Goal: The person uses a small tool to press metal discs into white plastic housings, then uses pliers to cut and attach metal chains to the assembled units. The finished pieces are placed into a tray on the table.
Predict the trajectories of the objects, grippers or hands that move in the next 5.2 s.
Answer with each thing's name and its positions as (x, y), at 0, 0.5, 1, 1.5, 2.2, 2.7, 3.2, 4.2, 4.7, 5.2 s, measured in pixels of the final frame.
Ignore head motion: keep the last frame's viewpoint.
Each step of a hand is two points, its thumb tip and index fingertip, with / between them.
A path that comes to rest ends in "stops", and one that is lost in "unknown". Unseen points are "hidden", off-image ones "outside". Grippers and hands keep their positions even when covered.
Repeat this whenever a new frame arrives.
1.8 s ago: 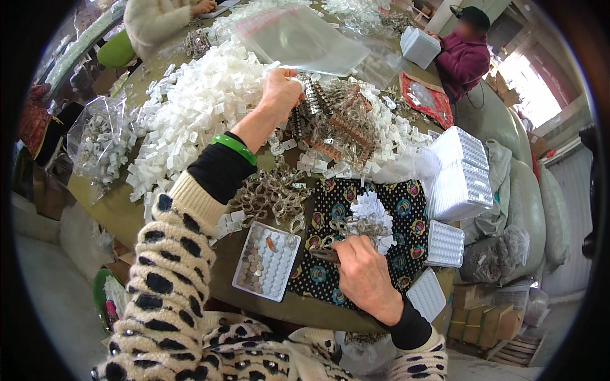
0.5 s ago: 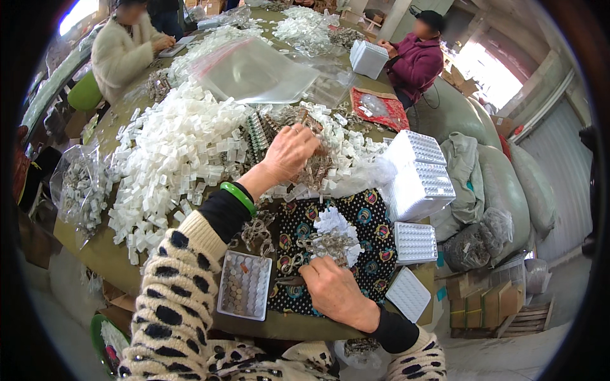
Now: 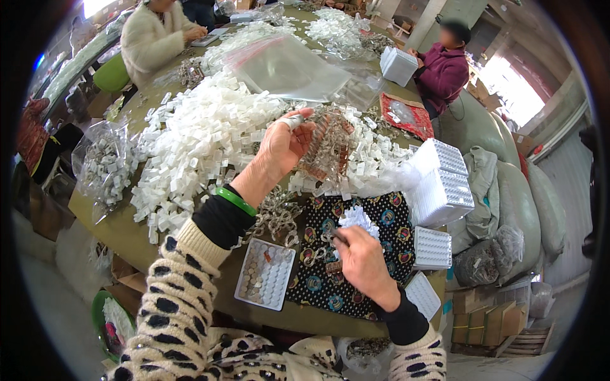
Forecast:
yellow-handled pliers: (343, 239) (370, 198) (382, 191) (360, 182) (356, 182) (362, 185) (363, 196) (294, 208) (282, 208) (299, 186)
copper strip with metal chains: (319, 143) (339, 172) (341, 169) (328, 178) (321, 179) (319, 181) (308, 167) stops
copper strip with metal chains: (338, 143) (360, 157) (359, 157) (352, 165) (356, 168) stops
dark green strip with metal chains: hidden hidden hidden hidden hidden hidden (286, 122) (255, 211) (248, 210) (247, 201)
left hand: (304, 113)/(311, 109) (330, 176)/(339, 161) (330, 158)/(334, 152) (337, 193)/(335, 160) (309, 173)/(313, 167) (315, 192)/(321, 172) (285, 113)/(288, 100) (260, 220)/(257, 202) (250, 216)/(247, 203) (251, 209)/(246, 197)
right hand: (337, 242)/(338, 236) (355, 195)/(347, 196) (368, 188)/(360, 189) (344, 176)/(339, 177) (339, 177)/(331, 176) (348, 178)/(338, 179) (350, 193)/(341, 194) (313, 216)/(309, 212) (302, 211)/(300, 210) (315, 199)/(313, 190)

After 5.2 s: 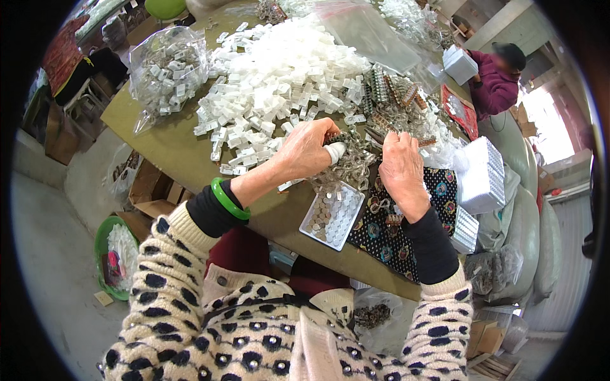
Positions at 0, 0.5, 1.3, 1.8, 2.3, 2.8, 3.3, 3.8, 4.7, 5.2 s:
yellow-handled pliers: (379, 138) (362, 151) (373, 144) (362, 149) (362, 139) (363, 148) (356, 144) (363, 145) (368, 141) (357, 144)
left hand: (339, 145)/(333, 133) (340, 150)/(334, 140) (338, 140)/(341, 127) (341, 144)/(344, 128) (336, 136)/(335, 118) (337, 141)/(344, 128) (336, 135)/(337, 119) (333, 139)/(342, 128) (337, 134)/(343, 126) (336, 134)/(338, 124)
right hand: (391, 154)/(392, 145) (378, 157)/(378, 156) (389, 158)/(389, 149) (378, 159)/(377, 156) (379, 153)/(380, 151) (378, 164)/(375, 156) (374, 156)/(374, 153) (377, 159)/(377, 151) (380, 158)/(380, 148) (372, 158)/(372, 155)

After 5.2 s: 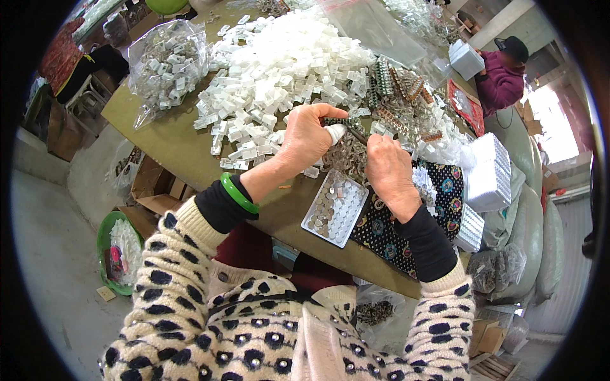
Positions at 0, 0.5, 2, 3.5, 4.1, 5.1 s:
yellow-handled pliers: (361, 138) (376, 132) (360, 140) (355, 140) hidden (438, 189)
dark green strip with metal chains: (336, 122) (335, 118) (340, 124) (349, 124) (347, 119) (389, 71)
left hand: (340, 128)/(342, 117) (339, 124)/(345, 112) (341, 130)/(348, 117) (336, 132)/(348, 118) (338, 121)/(356, 112) (394, 66)/(393, 59)
right hand: (376, 152)/(377, 149) (387, 150)/(388, 141) (377, 156)/(376, 147) (369, 155)/(370, 151) (393, 169)/(395, 167) (430, 191)/(426, 187)

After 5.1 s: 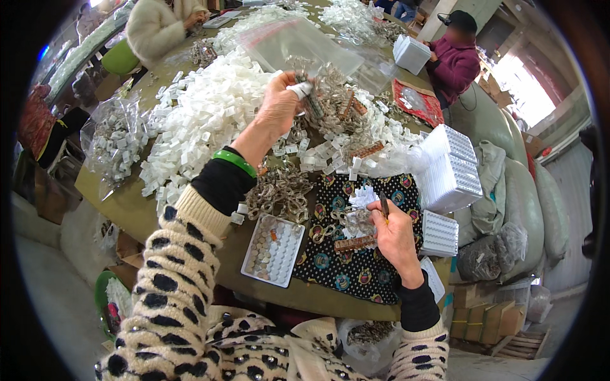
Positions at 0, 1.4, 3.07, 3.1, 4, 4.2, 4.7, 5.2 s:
yellow-handled pliers: (384, 206) (372, 223) (304, 180) (308, 178) (298, 169) (296, 170) (313, 164) (297, 174)
copper strip with metal chains: (367, 150) (372, 150) (340, 106) stops
dark green strip with metal chains: (307, 95) (262, 97) stops
dark strip with metal chains: hidden hidden (262, 108) (259, 109) (261, 165) (260, 165) (258, 162) (262, 167)
left hand: (310, 89)/(309, 82) (365, 135)/(369, 132) (266, 121)/(261, 107) (265, 123)/(260, 108) (265, 175)/(261, 161) (264, 175)/(258, 161) (261, 171)/(257, 158) (265, 175)/(259, 164)
right hand: (375, 210)/(371, 207) (365, 227)/(364, 222) (302, 186)/(299, 173) (306, 185)/(304, 173) (320, 182)/(315, 173) (317, 179)/(313, 174) (330, 181)/(329, 172) (317, 185)/(313, 176)

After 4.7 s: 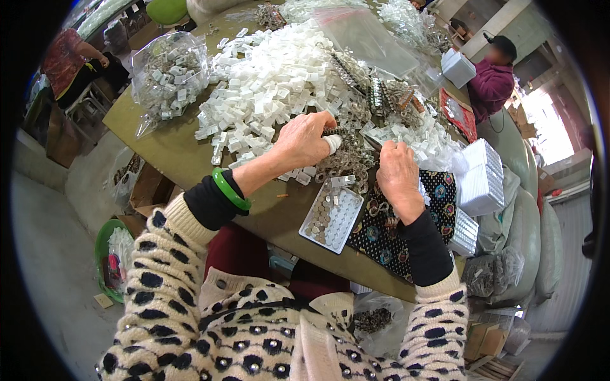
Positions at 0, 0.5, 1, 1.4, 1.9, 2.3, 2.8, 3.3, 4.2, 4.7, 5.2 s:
yellow-handled pliers: (376, 144) (363, 149) (360, 149) (355, 147) (390, 147) (368, 146) (370, 147) (364, 147) (367, 148) (383, 147) (365, 148)
dark strip with metal chains: (334, 130) (337, 135) (337, 135) (339, 132) (334, 111) (340, 127) (342, 133) stops
left hand: (338, 138)/(330, 126) (341, 142)/(332, 132) (341, 144)/(332, 135) (341, 139)/(331, 129) (333, 121)/(335, 107) (344, 135)/(342, 120) (344, 141)/(340, 128) (347, 138)/(340, 127) (350, 140)/(349, 127) stops
right hand: (389, 163)/(390, 154) (379, 164)/(377, 155) (377, 162)/(377, 156) (371, 160)/(372, 157) (399, 163)/(398, 159) (383, 163)/(382, 154) (383, 164)/(383, 156) (380, 163)/(381, 158) (381, 163)/(382, 158) (392, 165)/(394, 156) (381, 164)/(381, 158)

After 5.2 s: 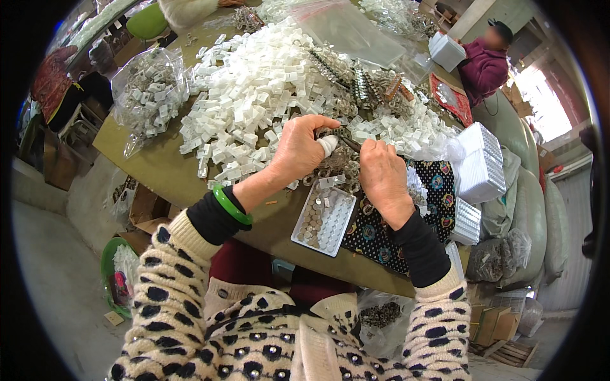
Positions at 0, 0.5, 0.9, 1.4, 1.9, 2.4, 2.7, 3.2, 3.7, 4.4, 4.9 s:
yellow-handled pliers: (354, 145) (368, 144) (357, 149) (356, 149) (356, 151) (356, 152) (357, 151) (354, 152) (350, 151) (365, 151) (358, 152)
dark strip with metal chains: (331, 131) (328, 132) (328, 134) (329, 133) (339, 153) (337, 133) (343, 134) (336, 139) stops
left hand: (333, 139)/(335, 123) (334, 143)/(338, 128) (336, 142)/(335, 130) (335, 143)/(334, 132) (326, 157)/(332, 152) (333, 136)/(337, 125) (343, 144)/(347, 127) (342, 146)/(345, 133) (337, 145)/(340, 132) (346, 145)/(349, 134) (338, 146)/(342, 132)
right hand: (372, 160)/(371, 153) (381, 164)/(381, 153) (373, 165)/(371, 157) (373, 162)/(370, 159) (366, 165)/(365, 163) (364, 172)/(364, 167) (367, 172)/(367, 168) (369, 168)/(369, 164) (364, 166)/(366, 163) (378, 166)/(376, 162) (375, 166)/(374, 162)

